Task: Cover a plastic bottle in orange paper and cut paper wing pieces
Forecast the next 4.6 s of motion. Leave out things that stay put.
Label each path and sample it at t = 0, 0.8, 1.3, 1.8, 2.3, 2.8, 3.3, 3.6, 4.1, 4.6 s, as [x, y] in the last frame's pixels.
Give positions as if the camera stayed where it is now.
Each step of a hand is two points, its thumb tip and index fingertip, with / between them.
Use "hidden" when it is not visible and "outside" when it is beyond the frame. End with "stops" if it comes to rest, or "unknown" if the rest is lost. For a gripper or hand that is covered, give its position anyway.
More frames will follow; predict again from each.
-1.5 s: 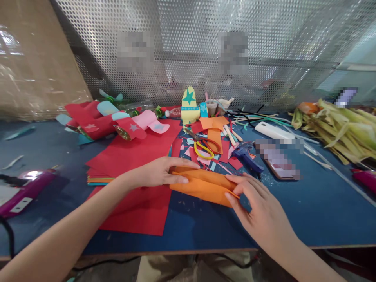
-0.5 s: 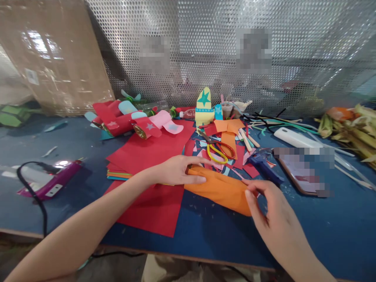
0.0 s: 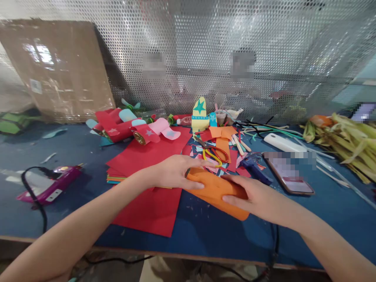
orange paper sheet: [217, 192] [217, 153] [220, 171] [217, 169] [220, 171] [219, 173] [219, 173] [219, 172] [217, 158] [205, 145]
green plastic bottle: hidden [217, 138] [229, 157] [228, 158] [225, 162] [225, 163] [226, 162] [227, 160] [232, 155] [253, 156]
left hand: [203, 188]/[216, 167] [229, 143]/[224, 141] [236, 166]/[234, 160] [233, 167]/[230, 161] [236, 160]/[233, 165] [237, 162]/[234, 167] [236, 165]/[233, 166] [234, 169]/[233, 164] [221, 146]/[221, 149] [203, 130]/[205, 134]
right hand: [223, 196]/[219, 177] [218, 161]/[217, 150] [249, 140]/[237, 132] [244, 141]/[235, 134] [245, 139]/[230, 140] [245, 138]/[230, 141] [246, 138]/[232, 139] [247, 139]/[234, 138] [258, 133]/[242, 135] [280, 133]/[259, 133]

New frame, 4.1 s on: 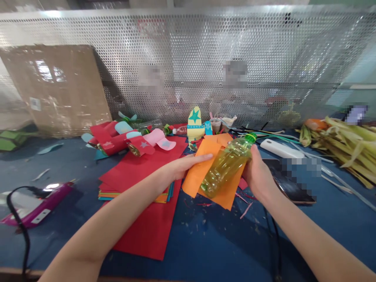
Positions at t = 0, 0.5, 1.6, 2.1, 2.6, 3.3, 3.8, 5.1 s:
orange paper sheet: [211, 169] [199, 156] [172, 136] [173, 136] [172, 136] [178, 138] [207, 146] [166, 131]
green plastic bottle: [226, 166] [245, 167] [219, 156] [217, 151] [208, 161] stops
scissors with yellow and red handles: [199, 153] [199, 153] [199, 153] [199, 153] [196, 165] [199, 165] [268, 161] [188, 187]
left hand: [214, 157]/[215, 159] [196, 141]/[200, 145] [149, 126]/[165, 120] [150, 127]/[165, 124] [148, 123]/[167, 120] [155, 121]/[177, 117] [165, 123]/[188, 132] [151, 137]/[157, 138]
right hand: [251, 143]/[236, 145] [273, 141]/[252, 142] [214, 134]/[216, 133] [213, 129]/[215, 125] [205, 169]/[208, 166] [201, 168]/[208, 168] [225, 159]/[238, 159] [212, 185]/[208, 196]

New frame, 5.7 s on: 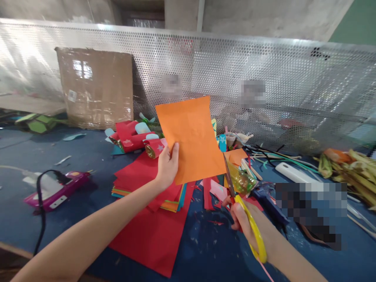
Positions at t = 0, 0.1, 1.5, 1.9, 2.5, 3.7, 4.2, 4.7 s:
left hand: [177, 144]/[181, 145] [177, 144]/[181, 145] [179, 144]/[184, 145] [181, 144]/[185, 148] [182, 145]/[188, 148] [181, 145]/[187, 146] [182, 145]/[186, 146] [184, 146]/[186, 149]
right hand: [229, 199]/[226, 213] [230, 198]/[227, 212] [227, 199]/[227, 213] [226, 200]/[223, 194] [222, 200]/[221, 194] [230, 196]/[236, 214] [227, 196]/[238, 213] [229, 197]/[230, 213]

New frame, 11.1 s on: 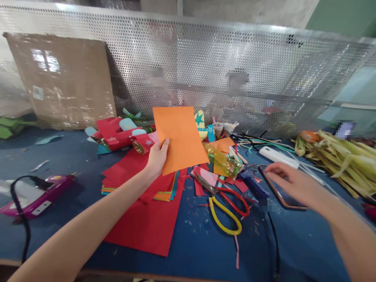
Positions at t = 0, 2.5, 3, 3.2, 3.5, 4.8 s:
orange paper sheet: [179, 139] [186, 138] [193, 145] [192, 144] [192, 144] [200, 152]
scissors with yellow and red handles: [219, 199] hidden [232, 179] [231, 179] [231, 178] hidden
left hand: [169, 139]/[173, 141] [173, 138]/[178, 140] [179, 143]/[184, 145] [179, 143]/[183, 145] [179, 143]/[184, 145] [185, 147]/[190, 148]

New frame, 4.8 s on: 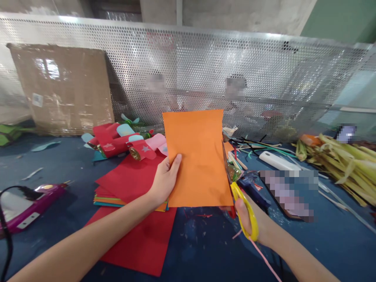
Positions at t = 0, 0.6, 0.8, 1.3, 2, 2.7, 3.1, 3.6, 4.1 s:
orange paper sheet: [197, 159] [197, 160] [197, 160] [198, 161] [197, 161] [197, 161] [201, 169] [204, 171] [205, 172]
left hand: [181, 155]/[187, 155] [182, 156]/[187, 157] [183, 156]/[187, 157] [184, 156]/[188, 157] [184, 157]/[189, 158] [183, 157]/[189, 158] [191, 160]/[195, 164] stops

